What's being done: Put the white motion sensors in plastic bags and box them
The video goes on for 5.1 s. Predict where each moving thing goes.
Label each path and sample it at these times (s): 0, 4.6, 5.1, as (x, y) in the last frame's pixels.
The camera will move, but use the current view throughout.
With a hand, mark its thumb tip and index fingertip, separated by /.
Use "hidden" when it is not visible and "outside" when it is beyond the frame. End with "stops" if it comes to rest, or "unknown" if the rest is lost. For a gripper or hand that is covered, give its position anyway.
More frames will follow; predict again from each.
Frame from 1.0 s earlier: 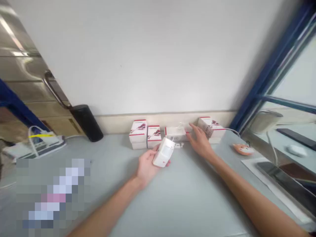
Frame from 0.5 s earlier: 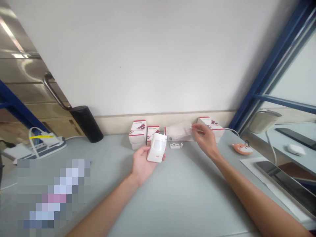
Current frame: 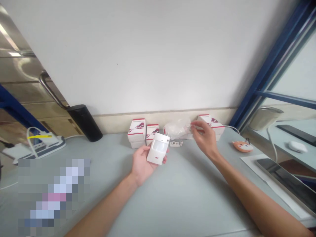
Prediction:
white motion sensor: (158, 149) (161, 148) (165, 146)
clear plastic bag: (178, 129) (161, 142) (164, 138)
left hand: (152, 147)/(163, 143) (156, 143)/(160, 141) (167, 150)/(165, 141)
right hand: (192, 126)/(191, 124) outside (167, 148)/(163, 143)

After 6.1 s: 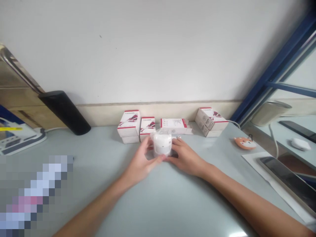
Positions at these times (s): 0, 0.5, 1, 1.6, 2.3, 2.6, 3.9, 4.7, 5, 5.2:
white motion sensor: (162, 144) (163, 146) (153, 140) (154, 141) (164, 141) (167, 153) (166, 156) (159, 165) (164, 150) (166, 144)
clear plastic bag: (162, 142) (163, 145) (155, 141) (157, 141) (165, 141) (167, 153) (166, 156) (160, 164) (164, 150) (166, 144)
left hand: (165, 157)/(159, 136) (166, 155)/(163, 146) (150, 138)/(151, 131) (151, 138)/(150, 128) (162, 147)/(150, 131) (168, 164)/(165, 139) (168, 162)/(170, 142) (172, 157)/(171, 145) (153, 144)/(162, 135) (156, 153)/(162, 134)
right hand: (163, 158)/(161, 152) (162, 163)/(161, 154) (178, 134)/(177, 129) (178, 136)/(173, 136) (184, 129)/(181, 135) (180, 138)/(175, 144) (172, 139)/(175, 146) (169, 144)/(173, 150) (177, 134)/(180, 142) (178, 133)/(181, 140)

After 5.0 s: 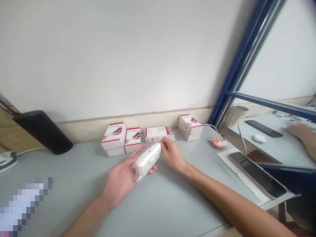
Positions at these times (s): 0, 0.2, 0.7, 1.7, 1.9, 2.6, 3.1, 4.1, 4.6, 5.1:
white motion sensor: (148, 160) (149, 154) (146, 152) (144, 151) (146, 152) (142, 154) (144, 145) (147, 158) (184, 119) (195, 116)
clear plastic bag: (148, 160) (149, 154) (146, 152) (144, 151) (146, 152) (142, 154) (144, 145) (147, 158) (184, 119) (195, 116)
left hand: (135, 156)/(146, 146) (138, 164)/(145, 144) (138, 158)/(140, 144) (136, 155)/(140, 143) (137, 149)/(142, 143) (135, 148)/(141, 146) (135, 153)/(141, 146) (153, 148)/(150, 147) unknown
right hand: (159, 143)/(162, 150) (161, 142)/(164, 149) (160, 140)/(162, 147) (160, 140)/(162, 148) (160, 141)/(162, 148) (156, 146)/(160, 151) (157, 142)/(162, 149) (145, 180)/(142, 142) (174, 125)/(190, 108) (185, 117)/(200, 107)

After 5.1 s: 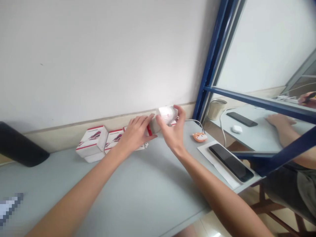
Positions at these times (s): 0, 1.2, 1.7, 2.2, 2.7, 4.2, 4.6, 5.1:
white and red cardboard box: (143, 134) (117, 168) (117, 164) (119, 168) (128, 168) (127, 166) (126, 166) (124, 166)
small white mounting bracket: (143, 147) hidden hidden (146, 150) (117, 158) (125, 157) stops
left hand: (155, 136)/(153, 117) (124, 160)/(113, 147) (114, 158)/(110, 161) (112, 158)/(105, 157) (124, 163)/(114, 151) (128, 164)/(124, 157) (129, 164)/(125, 156) (128, 164)/(109, 152)
right hand: (158, 118)/(173, 106) (111, 180)/(109, 152) (139, 154)/(137, 149) (140, 149)/(139, 151) (123, 157)/(119, 162) (130, 157)/(120, 155) (134, 150)/(124, 150) (136, 148)/(131, 143)

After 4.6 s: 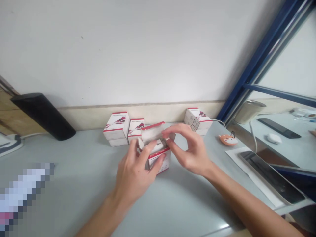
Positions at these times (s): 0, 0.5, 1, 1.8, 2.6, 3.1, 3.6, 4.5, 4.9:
white and red cardboard box: (157, 155) (156, 155) (158, 156) (151, 153) (145, 141) (151, 134) (134, 126) (136, 121) (136, 121)
white and red cardboard box: (199, 118) (199, 118) (199, 118) (199, 118) (199, 118) (199, 118) (199, 118) (198, 118) (157, 134)
left hand: (159, 154)/(157, 145) (158, 154)/(142, 137) (156, 152)/(153, 145) (146, 145)/(140, 139) (132, 135)/(131, 137) (115, 130)/(106, 125) (116, 131)/(113, 126) (140, 146)/(140, 136) (151, 137)/(148, 129)
right hand: (171, 140)/(163, 138) (172, 138)/(168, 132) (165, 141)/(165, 130) (157, 156)/(153, 135) (155, 159)/(154, 130) (159, 148)/(156, 131) (141, 139)/(134, 128) (195, 116)/(199, 113) (169, 125)/(160, 129)

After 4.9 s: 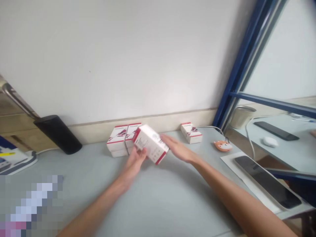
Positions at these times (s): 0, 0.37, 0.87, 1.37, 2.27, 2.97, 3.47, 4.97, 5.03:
white and red cardboard box: (151, 144) (141, 156) (147, 161) (146, 171) hidden (144, 161) (143, 159) (143, 155) (142, 154)
small white mounting bracket: hidden hidden (151, 161) (147, 162) (140, 163) (166, 132) (159, 147) stops
left hand: (146, 147)/(145, 140) (147, 162)/(136, 145) (150, 174)/(143, 158) (152, 174)/(152, 168) unknown
right hand: (161, 136)/(154, 140) (151, 154)/(149, 145) (157, 138)/(157, 147) (153, 155)/(149, 157) (151, 162)/(146, 158) (169, 134)/(169, 134) (165, 141)/(161, 140) (162, 143)/(159, 143) (158, 148)/(154, 148)

